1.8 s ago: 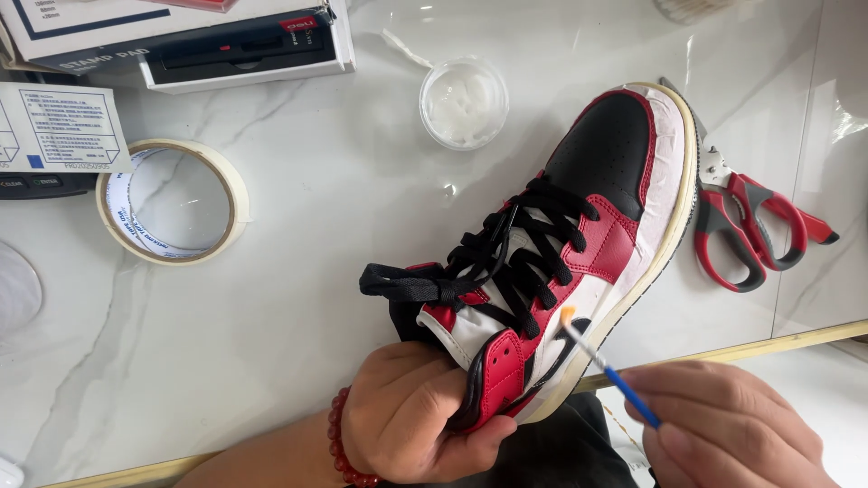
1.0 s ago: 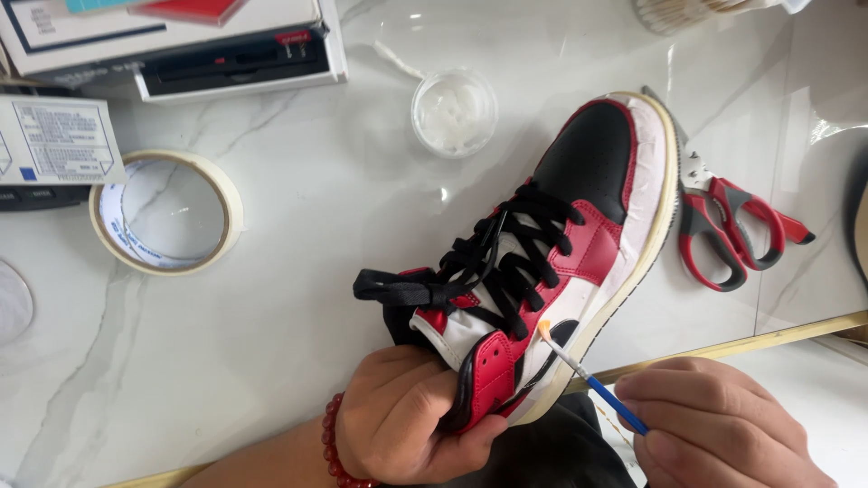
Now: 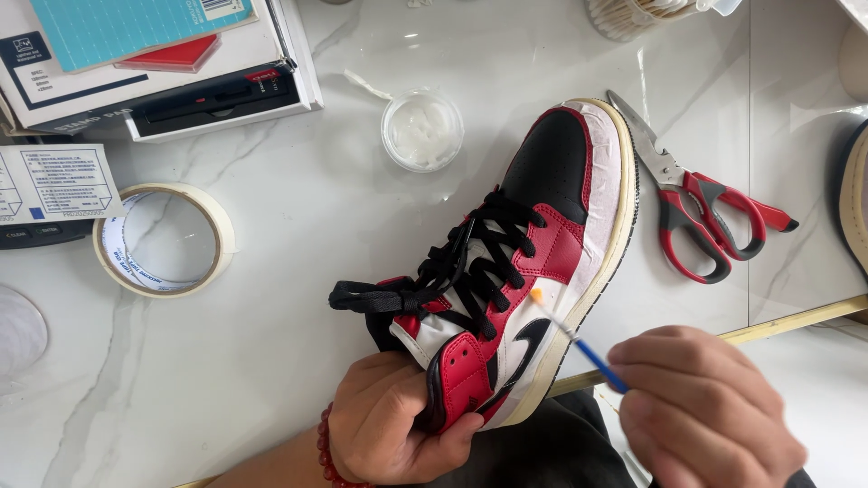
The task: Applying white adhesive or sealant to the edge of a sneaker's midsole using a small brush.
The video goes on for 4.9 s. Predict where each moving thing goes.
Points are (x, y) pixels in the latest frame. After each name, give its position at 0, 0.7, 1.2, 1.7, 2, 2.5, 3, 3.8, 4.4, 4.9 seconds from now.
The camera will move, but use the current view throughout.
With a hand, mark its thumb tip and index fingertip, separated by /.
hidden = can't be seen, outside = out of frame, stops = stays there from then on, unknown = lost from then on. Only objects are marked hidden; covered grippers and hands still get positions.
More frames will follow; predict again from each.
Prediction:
small blue-handled paintbrush: (621, 388) (625, 382) (627, 390) (622, 404) (617, 388) (609, 394) (642, 394) (604, 401) (682, 337) (683, 327)
right hand: (590, 394)/(632, 399) (604, 393)/(636, 392) (604, 392)/(627, 394) (604, 404)/(635, 405) (597, 391)/(631, 395) (584, 392)/(610, 406) (605, 392)/(641, 406) (582, 390)/(607, 408) (772, 372)/(710, 321) (763, 359)/(711, 312)

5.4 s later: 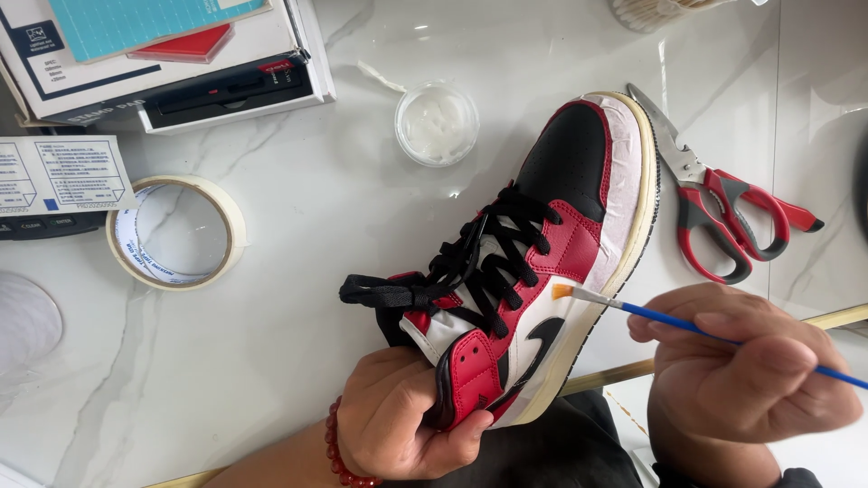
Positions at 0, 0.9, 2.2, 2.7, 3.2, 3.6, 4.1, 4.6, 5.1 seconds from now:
red, black and white high-top sneaker: (526, 266) (534, 263) (529, 261) (521, 265) (529, 275) (528, 268) (522, 281) (507, 307) (504, 306)
small blue-handled paintbrush: (713, 336) (632, 435) (618, 460) (642, 446) (712, 325) (727, 317) outside (499, 106) (502, 88)
left hand: (485, 406)/(457, 379) (490, 405)/(460, 372) (482, 390)/(453, 360) (478, 393)/(449, 363) (481, 393)/(448, 370) (481, 390)/(456, 364) (472, 384)/(447, 366) (452, 381)/(428, 374) (454, 388)/(431, 370)
right hand: (807, 366)/(757, 318) (611, 436)/(638, 435) (594, 450)/(617, 456) (639, 456)/(637, 422) (776, 341)/(691, 309) (802, 331)/(712, 305) (863, 344)/(830, 329) (478, 116)/(485, 104) (472, 101)/(488, 89)

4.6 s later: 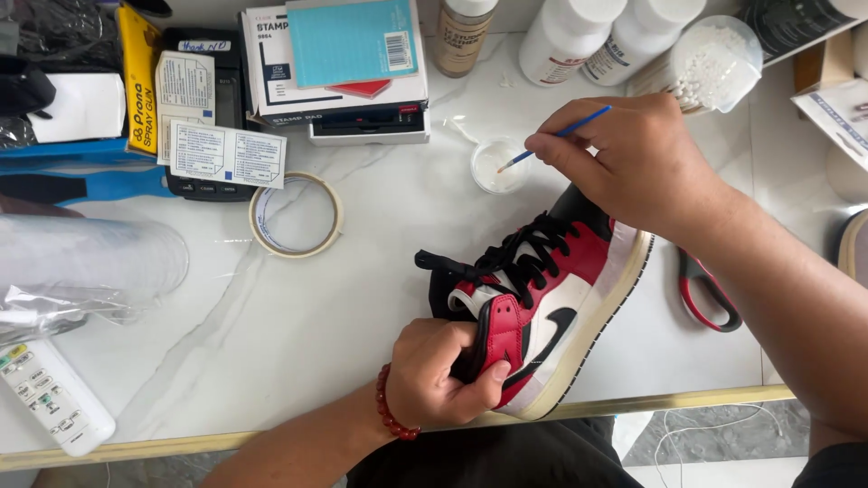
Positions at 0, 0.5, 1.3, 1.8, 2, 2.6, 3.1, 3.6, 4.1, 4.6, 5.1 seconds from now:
red, black and white high-top sneaker: (549, 296) (548, 293) (553, 282) (561, 272) stops
small blue-handled paintbrush: (553, 138) (556, 127) (755, 439) (672, 458) (698, 440) (756, 380) (775, 374) (729, 438) (777, 434) (797, 378) (776, 377)
right hand: (538, 143)/(542, 138) (535, 133)/(545, 128) (805, 464)/(770, 428) (673, 464)/(688, 451) (680, 447)/(687, 422) (779, 386)/(744, 363) (787, 363)/(745, 351) (724, 439)/(713, 409) (778, 416)/(761, 400) (796, 377)/(781, 355) (766, 373)/(756, 351)

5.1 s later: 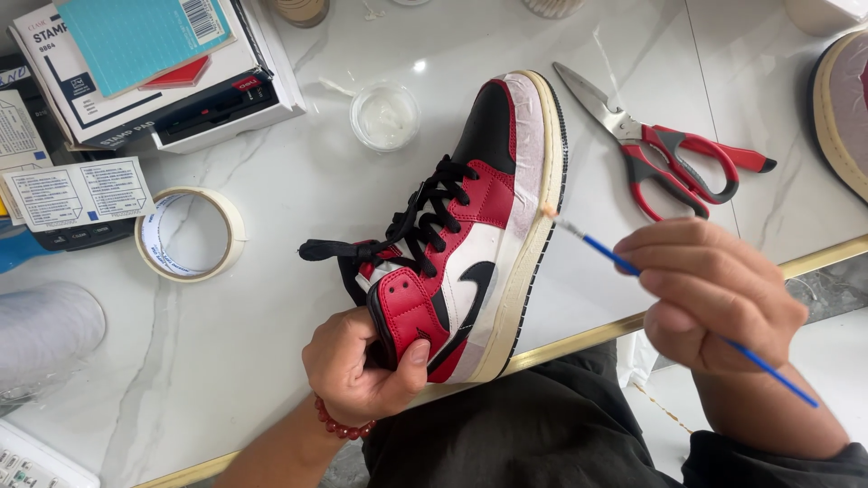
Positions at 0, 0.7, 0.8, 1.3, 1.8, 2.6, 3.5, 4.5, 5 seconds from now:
small blue-handled paintbrush: (675, 301) (658, 323) (632, 366) (599, 412) (612, 418) (592, 445) (649, 327) (653, 380) (737, 188)
right hand: (657, 301)/(660, 273) (623, 319)/(640, 296) (599, 368)/(611, 333) (593, 448)/(595, 390) (614, 459)/(607, 401) (594, 476)/(582, 423) (656, 303)/(632, 306) (639, 375)/(635, 341) (758, 189)/(727, 173)

